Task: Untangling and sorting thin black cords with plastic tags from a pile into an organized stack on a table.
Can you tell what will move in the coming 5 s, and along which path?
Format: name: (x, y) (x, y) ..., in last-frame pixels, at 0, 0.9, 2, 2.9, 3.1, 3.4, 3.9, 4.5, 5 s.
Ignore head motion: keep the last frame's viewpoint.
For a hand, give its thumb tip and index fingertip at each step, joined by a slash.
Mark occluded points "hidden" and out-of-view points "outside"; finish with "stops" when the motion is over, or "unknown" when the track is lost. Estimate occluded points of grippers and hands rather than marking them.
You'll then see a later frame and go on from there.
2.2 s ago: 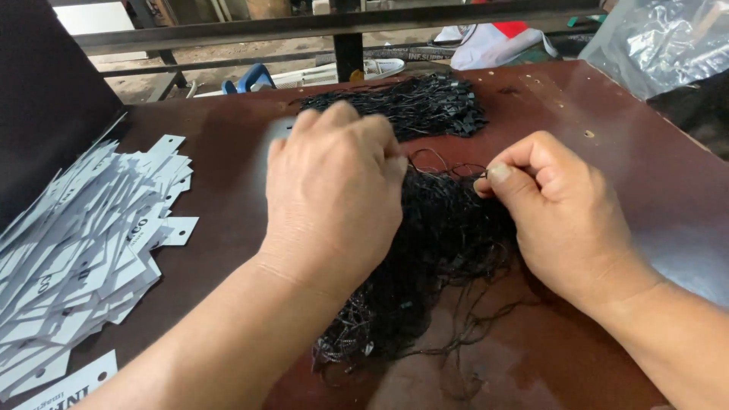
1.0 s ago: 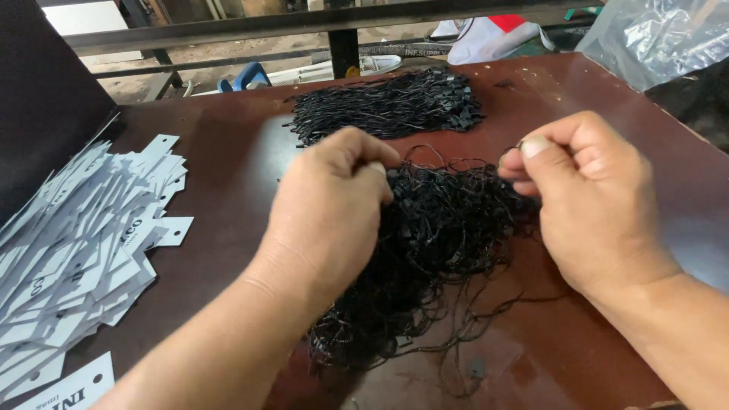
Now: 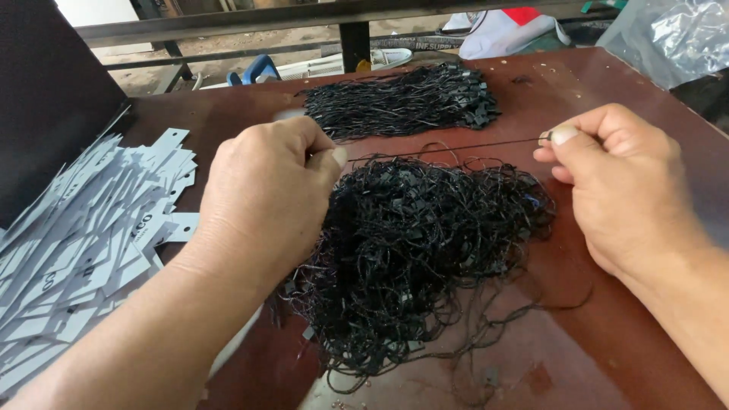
thin black cord with plastic tag: (442, 149) (405, 90) hidden hidden hidden hidden hidden hidden hidden
thin black cord with plastic tag: hidden hidden hidden hidden hidden hidden (410, 193) (454, 160) (452, 170)
left hand: (337, 153)/(327, 180) (316, 101)/(315, 110) (365, 143)/(373, 151) (351, 171)/(354, 184) (346, 171)/(355, 165) (353, 177)/(369, 176) (362, 181)/(374, 182) (420, 129)/(426, 97) (419, 160)/(414, 184)
right hand: (561, 130)/(552, 142) (494, 70)/(493, 79) (519, 176)/(503, 164) (516, 190)/(511, 194) (521, 185)/(512, 183) (444, 169)/(426, 164) (438, 192)/(437, 187) (480, 160)/(461, 149) (497, 147)/(486, 149)

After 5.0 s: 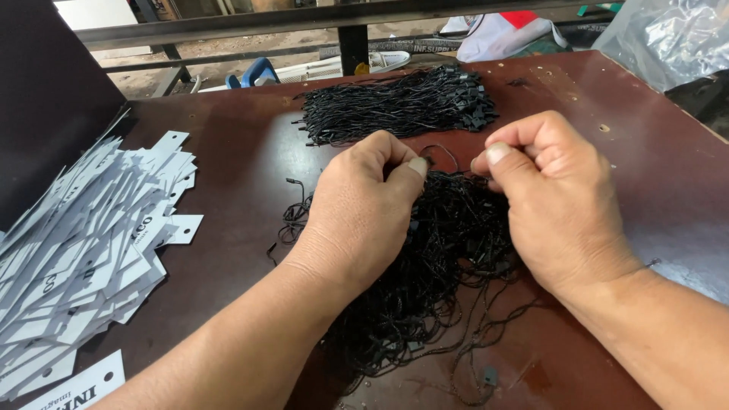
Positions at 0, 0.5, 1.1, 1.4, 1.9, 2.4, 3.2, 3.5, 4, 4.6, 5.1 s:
thin black cord with plastic tag: (451, 173) (435, 179) (439, 170) (461, 177) (460, 154) (451, 177) (468, 161) (445, 172) (457, 159) (447, 150) (437, 171)
left hand: (419, 163)/(414, 187) (426, 169)/(421, 188) (379, 140)/(390, 141) (458, 183)/(450, 185) (421, 160)/(395, 196) (385, 193)/(381, 198) (428, 127)/(428, 139) (401, 180)/(401, 185) (390, 176)/(388, 191) (385, 148)/(372, 177) (366, 189)/(360, 205)
right hand: (496, 149)/(485, 152) (442, 187)/(442, 162) (484, 158)/(474, 151) (476, 167)/(475, 154) (505, 143)/(507, 133) (515, 160)/(508, 162) (520, 132)/(520, 134) (490, 168)/(485, 170) (510, 137)/(506, 145) (515, 151)/(506, 159) (521, 157)/(513, 163)

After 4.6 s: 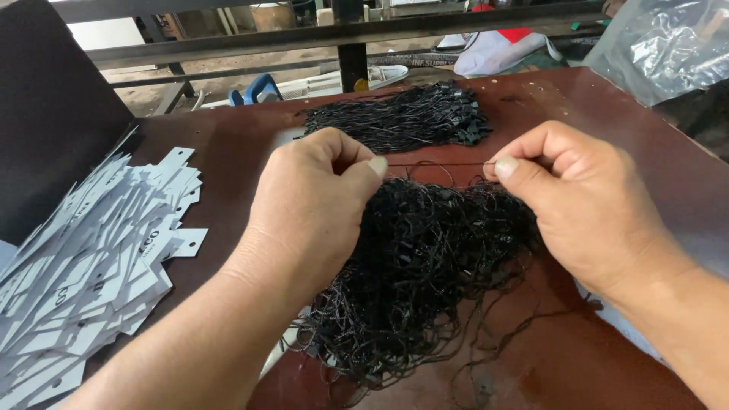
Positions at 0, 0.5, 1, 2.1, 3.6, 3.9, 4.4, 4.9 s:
thin black cord with plastic tag: (439, 164) (431, 183) (421, 192) (400, 145) (395, 97) hidden hidden hidden
left hand: (380, 162)/(368, 190) (362, 201)/(357, 216) (330, 213)/(331, 222) (296, 150)/(301, 145) (320, 111)/(325, 114) (304, 110)/(317, 111) (288, 164)/(283, 156) (288, 164)/(283, 158)
right hand: (504, 164)/(495, 171) (510, 169)/(503, 175) (522, 168)/(515, 172) (520, 130)/(510, 131) (465, 87)/(485, 82) (480, 83)/(481, 77) (517, 118)/(513, 107) (518, 114)/(518, 105)

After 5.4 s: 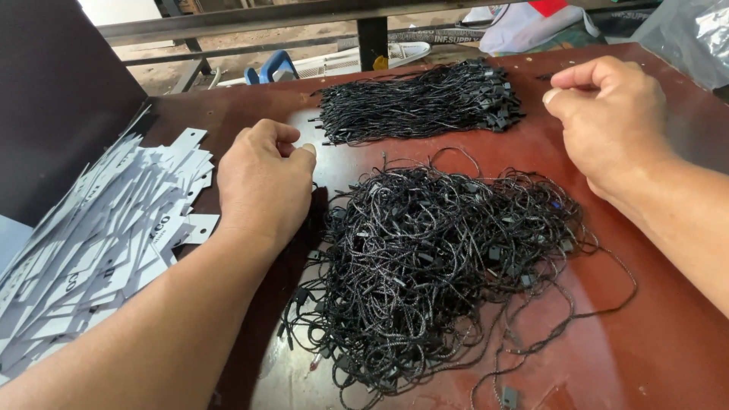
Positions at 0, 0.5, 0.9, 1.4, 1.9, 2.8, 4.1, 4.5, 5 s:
thin black cord with plastic tag: hidden hidden hidden hidden hidden (459, 163) (474, 147) (471, 151) (491, 162)
left hand: (300, 149)/(297, 140) (299, 150)/(296, 140) (298, 148)/(296, 138) (321, 145)/(323, 153) (316, 147)/(322, 156) (310, 148)/(318, 153) (475, 168)/(475, 145) (454, 165)/(458, 177) (449, 197)/(456, 196)
right hand: (553, 98)/(554, 86) (550, 96)/(554, 86) (555, 101)/(555, 88) (522, 177)/(510, 173) (482, 150)/(471, 151) (486, 150)/(490, 153) (487, 127)/(487, 112) (485, 152)/(482, 138) (534, 129)/(531, 130)

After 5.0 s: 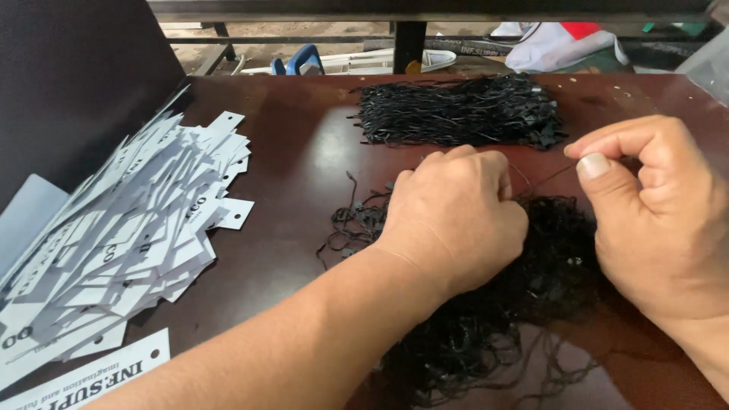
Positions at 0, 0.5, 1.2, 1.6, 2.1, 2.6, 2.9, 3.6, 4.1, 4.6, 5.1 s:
thin black cord with plastic tag: (542, 181) (525, 161) (506, 164) (517, 177) (512, 182) (512, 157) (509, 171) (510, 155) (527, 142) (508, 150) (487, 166)
left hand: (496, 212)/(499, 211) (478, 166)/(471, 181) (484, 168)/(477, 169) (480, 213)/(477, 206) (470, 211)/(468, 206) (450, 154)/(462, 163) (444, 199)/(443, 187) (441, 170)/(442, 183) (449, 179)/(444, 195) (395, 157)/(395, 176) (368, 161)/(360, 185)
right hand: (592, 152)/(587, 153) (587, 159)/(581, 165) (544, 178)/(543, 188) (568, 165)/(565, 172) (570, 168)/(566, 177) (600, 131)/(588, 146) (599, 143)/(593, 157) (584, 140)/(582, 157) (627, 109)/(619, 123) (619, 154)/(616, 161) (614, 166)/(604, 174)

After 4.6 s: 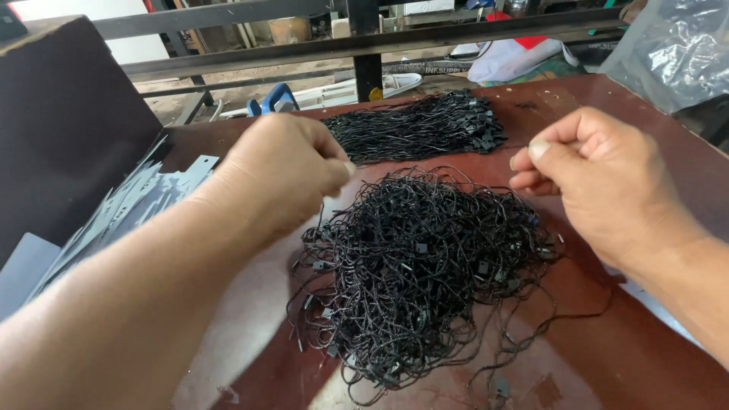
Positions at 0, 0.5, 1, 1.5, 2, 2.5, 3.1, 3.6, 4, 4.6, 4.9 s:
thin black cord with plastic tag: (439, 157) (427, 173) (415, 124) (409, 101) (406, 105) (407, 107) hidden hidden hidden hidden hidden
left hand: (343, 175)/(346, 191) (325, 181)/(320, 203) (319, 137)/(324, 143) (334, 113)/(329, 121) (337, 119)/(335, 127) (334, 118)/(333, 129) (325, 112)/(324, 127) (335, 135)/(331, 130) (375, 211)/(371, 202) (376, 210)/(369, 211) (377, 211)/(369, 209)
right hand: (534, 149)/(531, 155) (535, 160)/(529, 167) (517, 106)/(513, 110) (487, 88)/(487, 88) (476, 89)/(474, 92) (476, 91)/(475, 95) (491, 82)/(481, 85) (524, 112)/(503, 96) (499, 206)/(480, 190) (504, 191)/(486, 180) (481, 198)/(467, 197)

